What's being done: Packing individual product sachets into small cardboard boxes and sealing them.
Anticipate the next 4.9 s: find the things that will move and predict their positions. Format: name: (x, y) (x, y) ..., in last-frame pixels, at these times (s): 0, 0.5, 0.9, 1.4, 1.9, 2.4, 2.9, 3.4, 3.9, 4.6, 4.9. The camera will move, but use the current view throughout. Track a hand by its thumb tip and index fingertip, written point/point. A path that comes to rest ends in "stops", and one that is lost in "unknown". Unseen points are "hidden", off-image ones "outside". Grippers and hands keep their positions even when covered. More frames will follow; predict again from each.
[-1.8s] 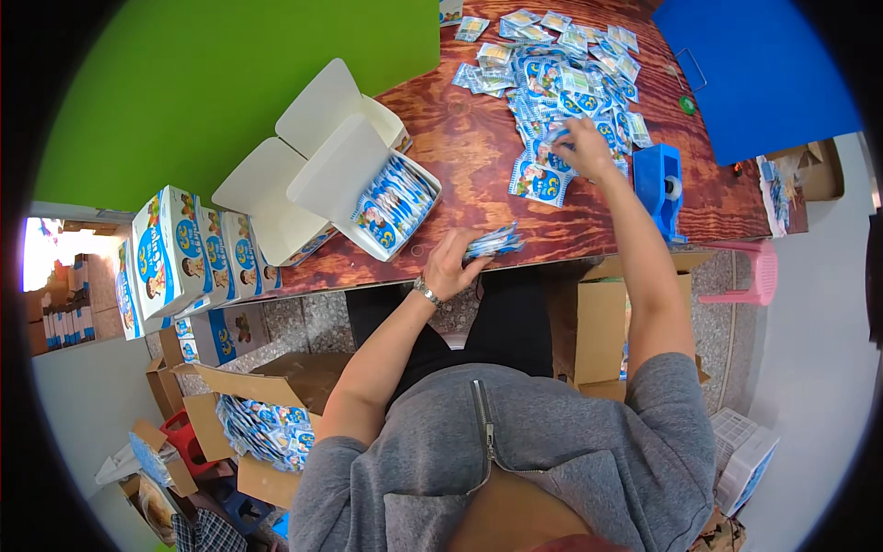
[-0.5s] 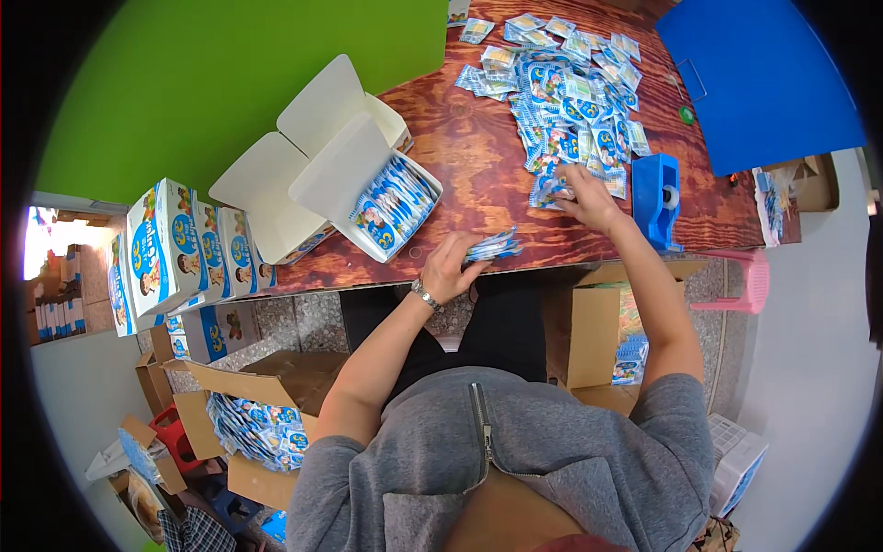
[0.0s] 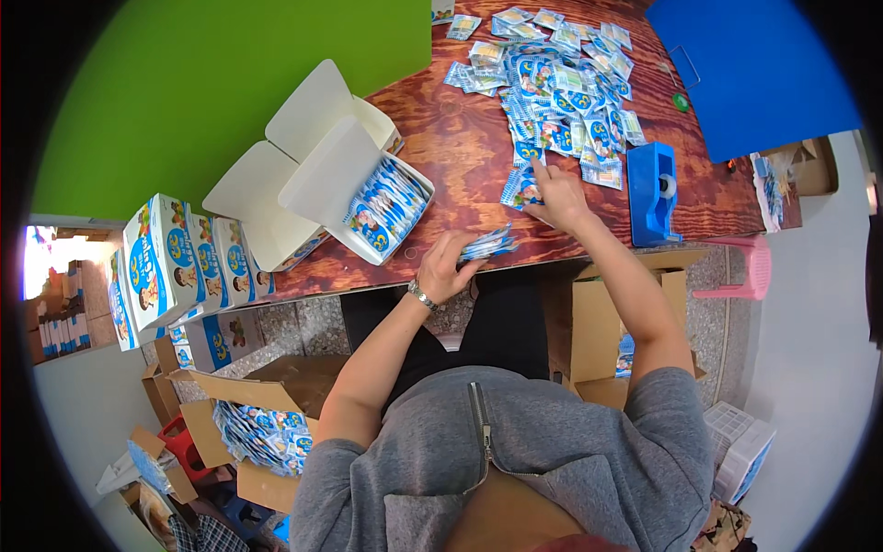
stack of blue sachets: (487, 246) (488, 246) (489, 247) (498, 232) (505, 232) (487, 240) (490, 240) stops
small bunch of blue sachets: (521, 189) (537, 162) (526, 184) (490, 202) hidden hidden hidden hidden hidden hidden hidden
small bunch of blue sachets: hidden hidden hidden hidden hidden (520, 186) (542, 178) (536, 181) (557, 215) (494, 177) (478, 195)
right hand: (528, 210)/(534, 167) (547, 172)/(545, 147) (539, 200)/(526, 163) (503, 209)/(493, 181) (578, 153)/(589, 126) (521, 184)/(541, 155) (555, 140)/(560, 132) (526, 181)/(551, 152) (572, 224)/(557, 202) (493, 190)/(499, 141) (487, 208)/(468, 161)

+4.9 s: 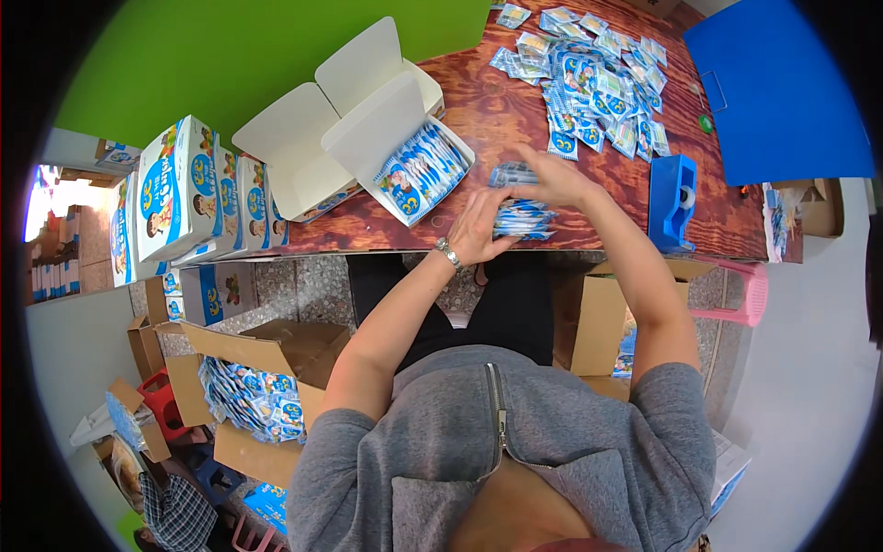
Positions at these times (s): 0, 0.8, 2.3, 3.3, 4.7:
white cardboard box of sachets: (417, 168) (417, 168) (419, 165) (418, 158) (472, 209)
stack of blue sachets: (523, 218) (525, 210) (522, 186) (419, 150) hidden
left hand: (515, 236)/(515, 195) (519, 236)/(517, 176) (430, 230)/(431, 202) (455, 211)/(437, 163) (471, 268)/(517, 220)
right hand: (518, 190)/(507, 141) (524, 179)/(527, 173) (530, 213)/(541, 158) (430, 179)/(434, 127) (537, 216)/(519, 212)

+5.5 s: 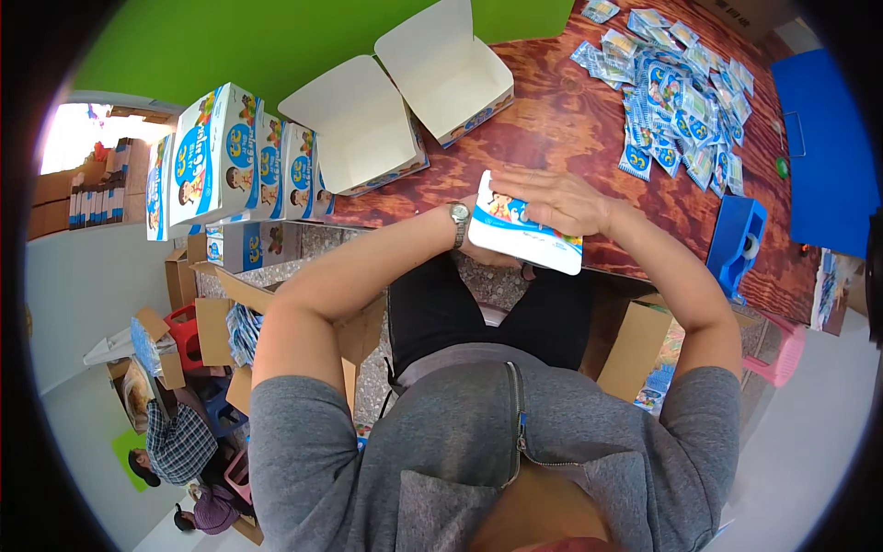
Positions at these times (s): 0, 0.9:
left hand: (519, 267)/(554, 248) (501, 250)/(502, 188)
right hand: (527, 208)/(496, 186) (510, 264)/(490, 208)

